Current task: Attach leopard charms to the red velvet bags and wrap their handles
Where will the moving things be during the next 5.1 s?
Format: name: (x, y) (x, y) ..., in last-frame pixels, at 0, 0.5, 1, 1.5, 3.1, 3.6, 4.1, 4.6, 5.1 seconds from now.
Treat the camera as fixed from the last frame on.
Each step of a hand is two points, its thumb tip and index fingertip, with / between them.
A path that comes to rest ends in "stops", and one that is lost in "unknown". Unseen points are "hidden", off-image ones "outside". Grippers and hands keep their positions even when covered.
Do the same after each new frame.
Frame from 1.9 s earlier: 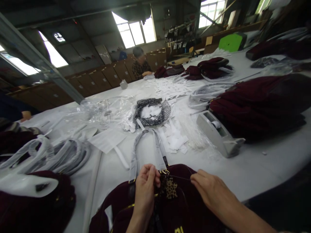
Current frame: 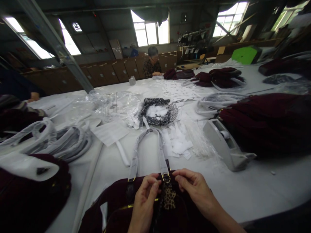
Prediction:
leopard charm with braided tassel: (169, 198) (167, 194) (165, 190) (170, 196) hidden hidden (170, 200) (169, 196) (170, 194)
thin clear fastener string: (167, 179) (163, 168) (168, 167) (170, 178) hidden hidden hidden hidden hidden
left hand: (157, 182)/(158, 185) (160, 166)/(160, 168) (167, 166)/(167, 169) (169, 181)/(165, 179) unknown
right hand: (177, 177)/(172, 176) (167, 170)/(164, 170) (167, 171)/(163, 172) (173, 174)/(170, 177) unknown

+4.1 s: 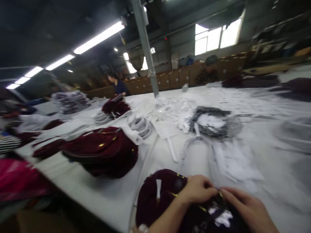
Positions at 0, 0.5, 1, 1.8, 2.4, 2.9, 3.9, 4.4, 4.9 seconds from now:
leopard charm with braided tassel: (221, 219) (220, 214) (222, 213) (221, 210) (226, 212) (225, 212) hidden hidden hidden
thin clear fastener string: hidden hidden hidden hidden (220, 183) (227, 188) hidden hidden hidden
left hand: (218, 192)/(218, 193) (211, 189)/(216, 189) (213, 188)/(218, 189) (213, 191)/(219, 191) (210, 186)/(212, 191) (209, 184)/(211, 191) (219, 181)/(215, 186) unknown
right hand: (224, 193)/(221, 194) (230, 197)/(230, 204) (230, 195)/(228, 200) (217, 189)/(219, 191) (227, 182)/(224, 186) (248, 194)/(243, 200) (218, 179)/(214, 182) unknown

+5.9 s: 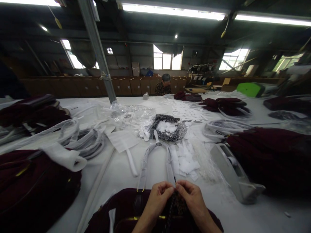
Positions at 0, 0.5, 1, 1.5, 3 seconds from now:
leopard charm with braided tassel: (179, 205) (179, 205) (175, 204) (175, 202) outside
left hand: (175, 187)/(175, 192) (175, 191)/(176, 196) (173, 191)/(172, 195) (173, 191)/(172, 196) outside/(177, 229)
right hand: (176, 185)/(175, 188) (176, 187)/(175, 189) (175, 188)/(173, 194) (174, 188)/(173, 194) (176, 218)/(176, 227)

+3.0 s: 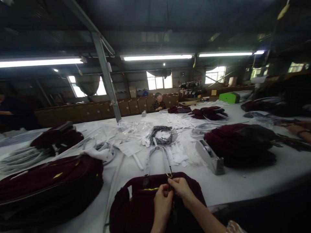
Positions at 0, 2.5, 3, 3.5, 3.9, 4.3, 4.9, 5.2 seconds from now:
leopard charm with braided tassel: (174, 199) hidden hidden (176, 180) (175, 185) (175, 183) (174, 182) (174, 185)
white wrapping sheet: hidden (122, 157) (161, 208) (172, 203) (177, 201) (178, 203) (175, 199) (181, 200)
left hand: (172, 190)/(171, 187) (124, 160)/(126, 158) (149, 217)/(154, 201) (165, 181)/(169, 179) (169, 181)/(176, 181) (167, 177)/(177, 179) (174, 178)/(173, 178) (172, 178)/(174, 178)

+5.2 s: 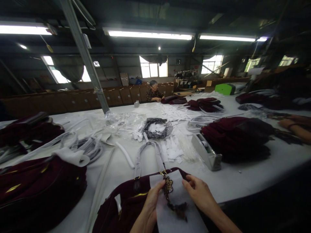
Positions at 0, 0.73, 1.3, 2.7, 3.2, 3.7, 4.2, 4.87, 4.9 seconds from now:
leopard charm with braided tassel: (169, 188) (169, 194) (170, 196) (175, 205) (170, 213) (167, 209) stops
white wrapping sheet: (176, 204) (169, 209) (170, 212) (174, 218) (168, 220) (164, 219) (168, 216) (171, 214) (171, 214)
left hand: (167, 181)/(169, 179) (171, 183)/(170, 183) (171, 183)/(170, 184) (171, 183)/(170, 184) (167, 184)/(167, 186) (163, 184)/(167, 189) (166, 190)/(166, 193) (169, 188)/(168, 188) (170, 189)/(168, 188)
right hand: (182, 181)/(182, 179) (179, 197)/(173, 188) (174, 199)/(171, 191) (185, 214)/(182, 201) (179, 231)/outside (161, 181)/(167, 189) (162, 177)/(166, 187) (163, 177)/(163, 188) (163, 177)/(162, 188)

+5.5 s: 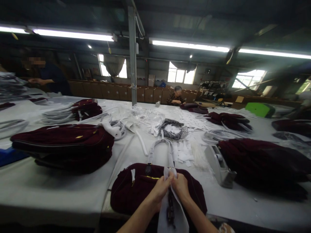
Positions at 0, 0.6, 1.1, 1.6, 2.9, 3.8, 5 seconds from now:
white wrapping sheet: (172, 204) (169, 198) (171, 198) (174, 209) (170, 194) (171, 184) (171, 192)
left hand: (175, 178)/(174, 178) (172, 184)/(173, 182) (172, 178)/(170, 179) (175, 184)/(174, 177) (174, 177)/(173, 180) stops
right hand: (171, 172)/(170, 179) (171, 173)/(172, 182) (172, 175)/(174, 182) (172, 175)/(174, 181) (174, 170)/(174, 181) (228, 166)/(227, 170) (182, 172)/(182, 178)

